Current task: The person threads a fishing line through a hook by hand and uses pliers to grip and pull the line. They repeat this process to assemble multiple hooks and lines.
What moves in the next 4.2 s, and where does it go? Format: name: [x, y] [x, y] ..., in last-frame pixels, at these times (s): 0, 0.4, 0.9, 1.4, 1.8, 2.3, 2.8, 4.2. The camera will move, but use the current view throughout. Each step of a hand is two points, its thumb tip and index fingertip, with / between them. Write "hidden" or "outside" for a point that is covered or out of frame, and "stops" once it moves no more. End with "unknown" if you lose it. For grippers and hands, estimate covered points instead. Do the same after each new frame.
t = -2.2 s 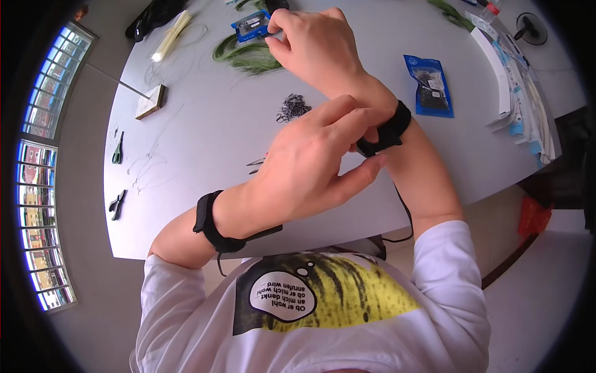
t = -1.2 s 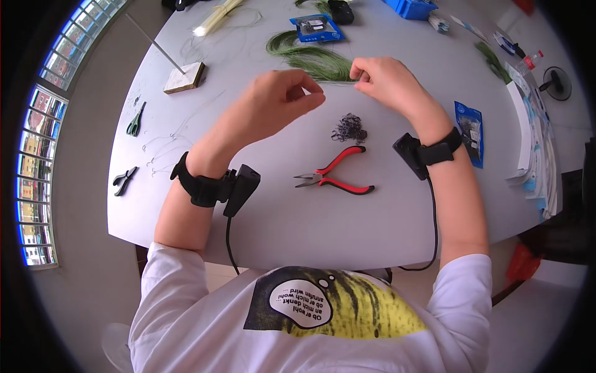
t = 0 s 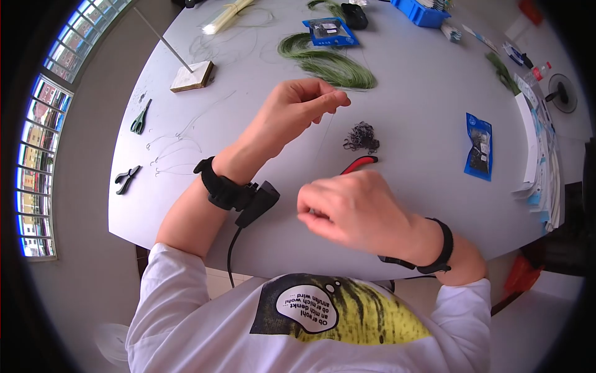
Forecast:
thin green fishing line strand: [323, 140] [359, 129] [342, 110] [354, 140] [354, 142] [342, 149] [327, 155] [308, 145]
left hand: [344, 95]/[345, 105] [353, 106]/[349, 118] [345, 102]/[339, 117] [343, 110]/[329, 127] [362, 128]/[356, 134] [357, 127]/[351, 134] [362, 125]/[357, 136] [349, 97]/[349, 106]
right hand: [312, 212]/[317, 211] [372, 162]/[373, 156] [408, 110]/[399, 125] [398, 121]/[386, 133] [380, 131]/[377, 140] [390, 124]/[386, 130] [378, 132]/[380, 136] [381, 123]/[383, 120]

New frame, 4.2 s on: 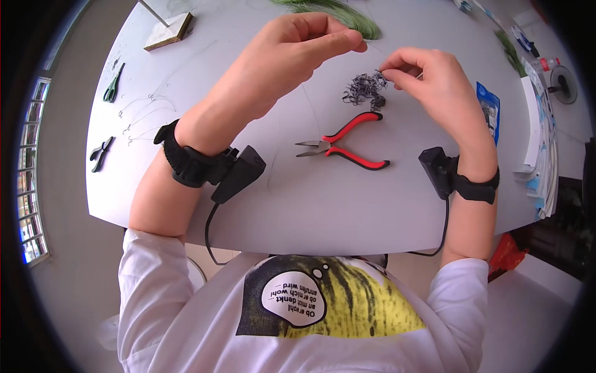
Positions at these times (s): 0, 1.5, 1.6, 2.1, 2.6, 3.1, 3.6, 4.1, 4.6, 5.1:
thin green fishing line strand: [303, 93] [303, 84] [303, 84] [302, 86] [304, 87] [303, 88] [322, 108] [324, 114] [329, 113] [329, 115]
small dark fishing hook: [380, 73] [365, 46] [366, 46] [363, 43] [367, 57] [368, 48] [392, 67] [384, 72] stops
left hand: [359, 36]/[356, 50] [351, 21]/[351, 38] [351, 21]/[351, 39] [351, 23]/[352, 39] [353, 23]/[353, 41] [354, 25]/[353, 42] [380, 63]/[368, 76] stops
right hand: [390, 76]/[392, 73] [372, 43]/[377, 43] [373, 42]/[378, 42] [370, 46]/[375, 47] [373, 50]/[374, 48] [375, 58]/[379, 56] [411, 72]/[419, 75] [406, 78]/[420, 75] [405, 82]/[411, 82] [398, 85]/[404, 83]

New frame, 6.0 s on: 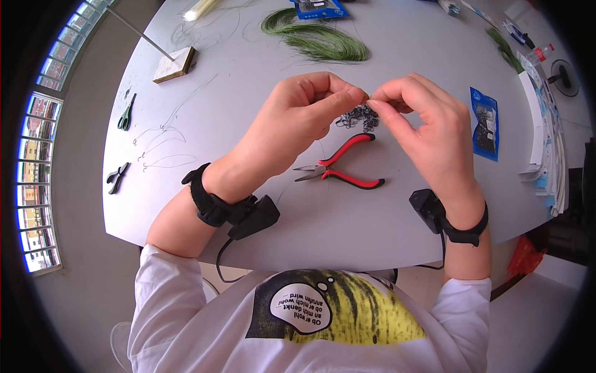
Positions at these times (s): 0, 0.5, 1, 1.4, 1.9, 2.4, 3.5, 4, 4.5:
thin green fishing line strand: [320, 145] [317, 145] [319, 146] [319, 146] [321, 144] [326, 141] [365, 87] [384, 87] [385, 97]
small dark fishing hook: [367, 98] [365, 97] [367, 97] [369, 98] [368, 97] [367, 97] [342, 67] [359, 85] [366, 100]
left hand: [356, 91]/[358, 103] [352, 92]/[350, 105] [356, 92]/[354, 105] [356, 96]/[356, 105] [358, 96]/[355, 103] [357, 97]/[355, 102] [338, 65]/[336, 74] [350, 82]/[346, 90] [360, 97]/[354, 105]
right hand: [379, 102]/[389, 101] [375, 109]/[388, 99] [378, 104]/[387, 103] [380, 103]/[387, 102] [381, 103]/[388, 102] [382, 104]/[389, 103] [517, 74]/[519, 93] [437, 76]/[427, 60] [410, 86]/[406, 87]

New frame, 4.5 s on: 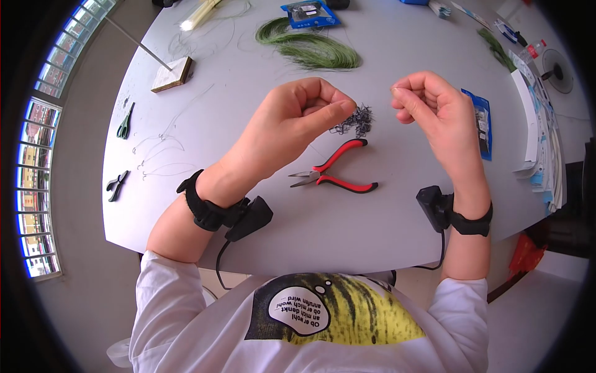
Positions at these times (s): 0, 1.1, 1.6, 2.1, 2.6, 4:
thin green fishing line strand: [374, 103] [377, 118] [378, 131] [323, 151] [323, 152] [317, 142]
small dark fishing hook: [356, 106] [360, 114] [363, 110] [362, 106] [362, 106] [341, 81]
left hand: [350, 104]/[345, 111] [356, 117]/[352, 124] [358, 111]/[355, 116] [358, 108]/[352, 114] [356, 106]/[352, 112] [333, 81]/[335, 90]
right hand: [398, 91]/[395, 92] [387, 95]/[386, 97] [381, 101]/[387, 101] [379, 105]/[384, 106] [377, 108]/[382, 109] [339, 182]/[337, 167]

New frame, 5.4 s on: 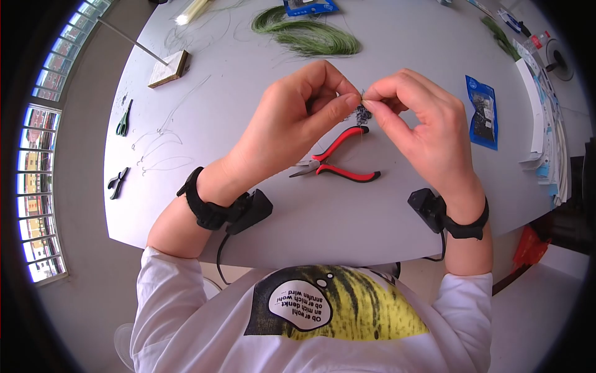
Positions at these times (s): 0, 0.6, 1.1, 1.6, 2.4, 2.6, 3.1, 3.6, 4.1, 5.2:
thin green fishing line strand: [361, 98] [363, 88] [352, 94] [366, 98] [355, 84] [352, 91] [349, 89] [348, 91] [357, 95] [353, 87]
small dark fishing hook: [360, 97] [357, 88] [348, 83] [363, 107] [353, 84] [351, 85] [345, 81] [346, 82] [357, 100] [354, 84]
left hand: [352, 100]/[345, 99] [347, 90]/[343, 91] [341, 84]/[333, 86] [348, 112]/[340, 107] [344, 89]/[339, 86] [341, 90]/[332, 87] [334, 90]/[324, 85] [335, 89]/[324, 86] [348, 107]/[339, 104] [344, 90]/[336, 89]
right hand: [374, 101]/[383, 100] [376, 95]/[379, 89] [365, 104]/[370, 105] [380, 99]/[385, 95] [359, 92]/[366, 95] [356, 109]/[367, 113] [365, 101]/[372, 101] [362, 102]/[373, 105] [372, 95]/[376, 91] [357, 98]/[357, 102]

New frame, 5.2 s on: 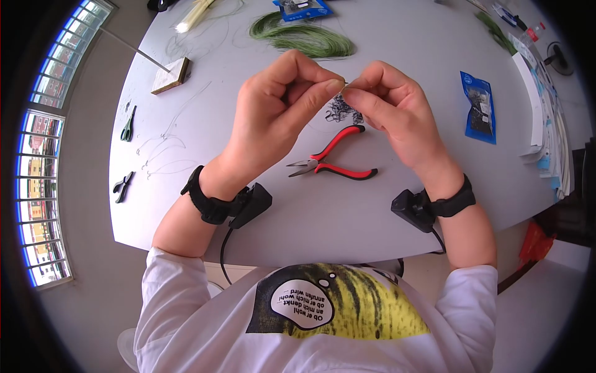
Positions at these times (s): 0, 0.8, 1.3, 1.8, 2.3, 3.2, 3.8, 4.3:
thin green fishing line strand: [344, 87] [356, 86] [345, 89] [355, 91] [349, 90] [355, 91] [344, 103] [353, 91]
small dark fishing hook: [345, 83] [354, 95] [347, 85] [354, 96] [349, 91] [357, 101] [348, 90] [355, 101]
left hand: [335, 90]/[328, 89] [341, 99]/[335, 98] [335, 92]/[327, 91] [337, 102]/[331, 99] [335, 96]/[332, 93] [341, 106]/[339, 101] [331, 97]/[330, 93] [342, 110]/[334, 103]
right hand: [348, 96]/[349, 100] [367, 87]/[373, 85] [348, 97]/[352, 100] [367, 93]/[374, 92] [350, 92]/[350, 92] [359, 85]/[359, 86] [354, 116]/[360, 114] [358, 87]/[359, 86]

